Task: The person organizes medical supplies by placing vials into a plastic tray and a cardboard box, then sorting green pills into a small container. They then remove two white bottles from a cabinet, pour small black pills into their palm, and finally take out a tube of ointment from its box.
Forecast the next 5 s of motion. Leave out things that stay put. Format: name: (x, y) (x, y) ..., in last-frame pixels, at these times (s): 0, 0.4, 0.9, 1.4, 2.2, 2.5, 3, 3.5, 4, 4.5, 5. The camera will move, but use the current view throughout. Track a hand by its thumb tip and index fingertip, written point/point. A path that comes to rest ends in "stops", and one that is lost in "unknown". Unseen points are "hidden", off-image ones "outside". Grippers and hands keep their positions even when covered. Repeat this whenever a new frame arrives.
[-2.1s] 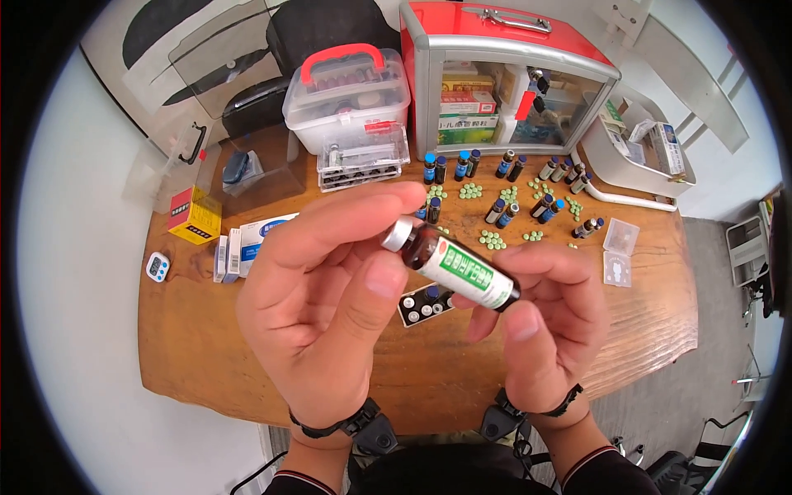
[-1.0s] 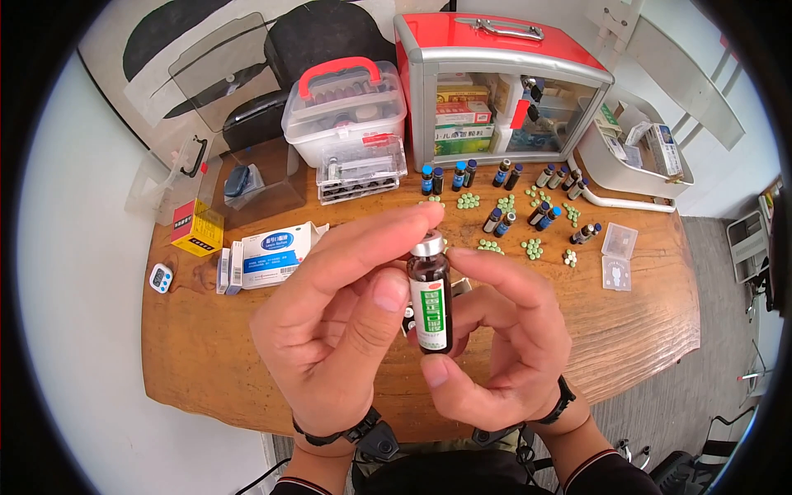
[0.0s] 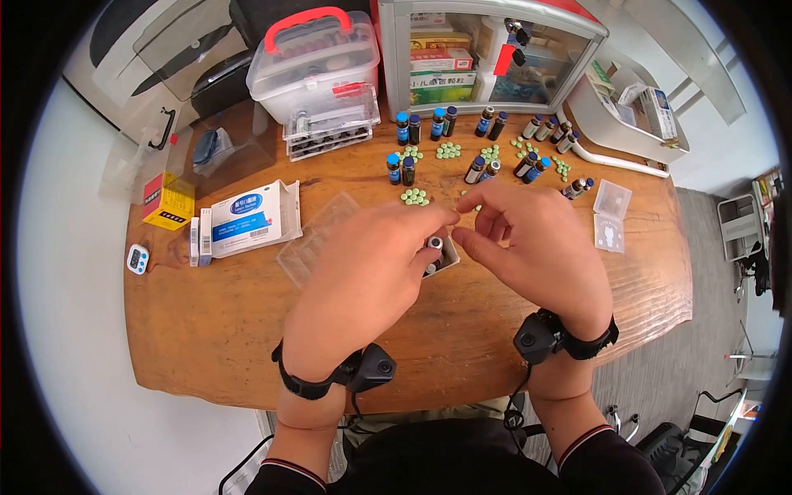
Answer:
left hand: (434, 252)/(449, 215) (427, 253)/(437, 231) (423, 262)/(429, 239) (438, 249)/(431, 235) (431, 254)/(427, 241) (432, 254)/(432, 250) (440, 251)/(435, 245) (440, 249)/(430, 245) (435, 253)/(433, 249) stops

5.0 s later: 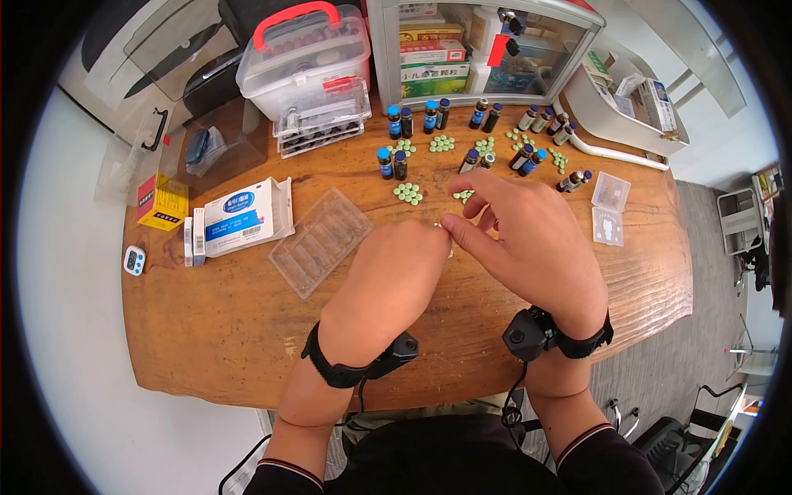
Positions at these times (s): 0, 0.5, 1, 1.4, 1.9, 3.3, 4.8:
left hand: (442, 251)/(425, 249) (439, 248)/(424, 253) (433, 249)/(424, 255) (433, 254)/(431, 254) stops

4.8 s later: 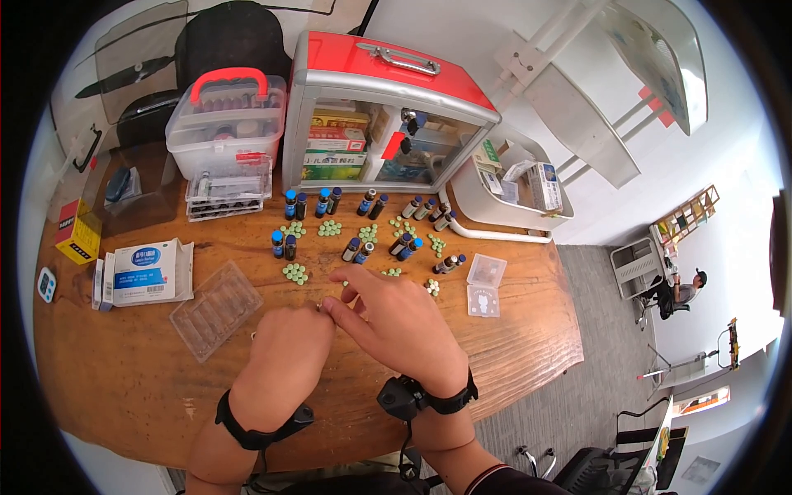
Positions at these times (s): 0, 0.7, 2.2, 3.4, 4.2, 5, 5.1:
left hand: (314, 334)/(314, 327) (312, 335)/(313, 332) (316, 338)/(317, 333) (280, 336)/(283, 325) (304, 362)/(266, 209) (208, 358)/(220, 188) (208, 362)/(223, 190)
right hand: (333, 301)/(341, 281) (330, 303)/(339, 279) (325, 302)/(333, 283) (291, 345)/(289, 319) (318, 305)/(323, 312) (322, 295)/(325, 305) (321, 297)/(325, 306)

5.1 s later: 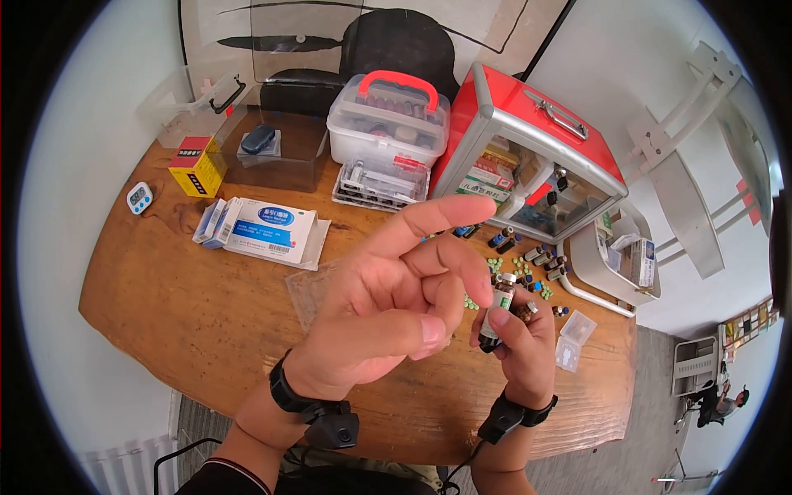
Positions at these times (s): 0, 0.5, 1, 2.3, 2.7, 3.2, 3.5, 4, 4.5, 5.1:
brown vial with green and white label: (497, 313) (516, 334) (564, 317) (556, 314) (555, 315) (554, 315) (555, 319) (559, 327) (561, 337) (565, 337)
brown vial with blue and white label: (523, 314) (542, 332) (565, 363) (550, 370) (549, 371) (547, 371) (543, 377) (551, 367) (549, 377) (554, 377)
left hand: (433, 336)/(465, 199) (483, 351)/(486, 215) (470, 344)/(476, 331) (433, 380)/(485, 371) (432, 380)/(485, 370) (430, 381)/(484, 370) (422, 380)/(475, 375) (429, 387)/(479, 386) (445, 385)/(477, 392) (447, 388)/(478, 395)
right hand: (490, 308)/(484, 316) (515, 335)/(498, 336) (581, 301)/(562, 337) (568, 293)/(562, 334) (568, 293)/(561, 334) (568, 291)/(561, 333) (568, 294)/(559, 340) (578, 309)/(557, 347) (582, 317)/(558, 359) (587, 318)/(562, 358)

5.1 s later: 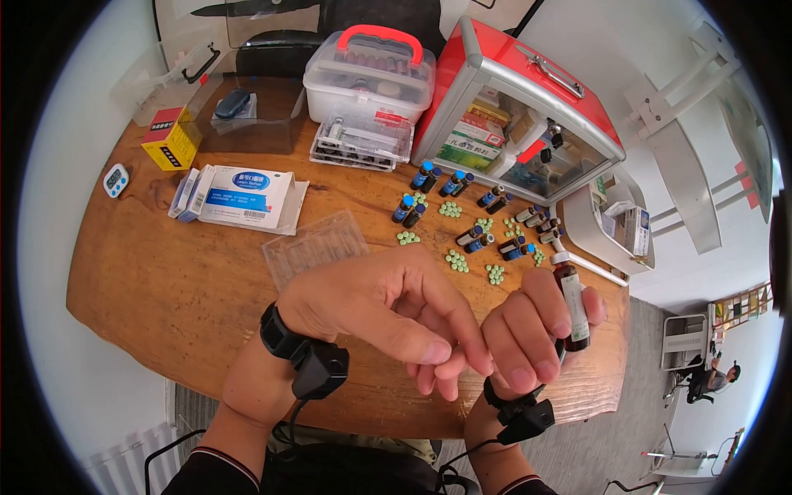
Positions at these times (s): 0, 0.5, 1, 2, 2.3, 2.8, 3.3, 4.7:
brown vial with green and white label: (572, 303) (573, 302) (571, 291) (570, 289) (569, 288) (567, 286) (565, 283) (559, 283)
brown vial with blue and white label: (559, 350) (561, 349) (558, 345) (554, 343) (553, 342) (553, 340) (549, 339) (546, 337)
left hand: (436, 364)/(472, 371) (441, 359)/(478, 365) (446, 363)/(487, 360) (444, 351)/(481, 353) (450, 347)/(488, 350) (450, 346)/(492, 350) (447, 343)/(481, 345) (444, 358)/(486, 358)

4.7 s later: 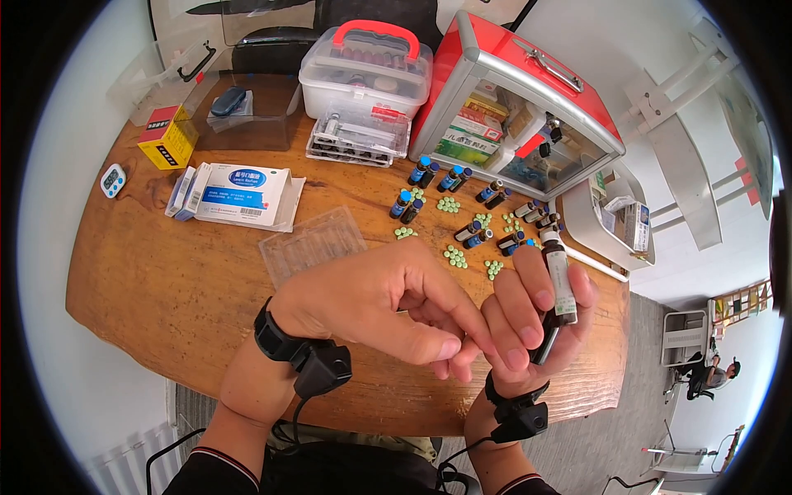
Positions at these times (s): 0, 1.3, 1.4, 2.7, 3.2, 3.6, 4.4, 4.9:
brown vial with green and white label: (559, 278) (508, 301) (503, 300) (489, 270) (468, 240) (467, 222) (481, 240) (487, 253)
brown vial with blue and white label: (547, 334) (521, 330) (517, 331) (521, 318) (570, 309) (557, 274) stops
left hand: (442, 356)/(485, 355) (507, 377)/(524, 234) (498, 374)/(519, 232) (508, 314)/(483, 180) (438, 214)/(477, 215) (467, 230)/(459, 195) (497, 252)/(473, 198) (507, 274)/(480, 222)
right hand: (583, 258)/(554, 298) (517, 282)/(458, 289) (528, 266)/(462, 292) (501, 301)/(469, 310) (599, 268)/(553, 279) (600, 254)/(542, 250) (562, 254)/(526, 244) (565, 256)/(535, 250)

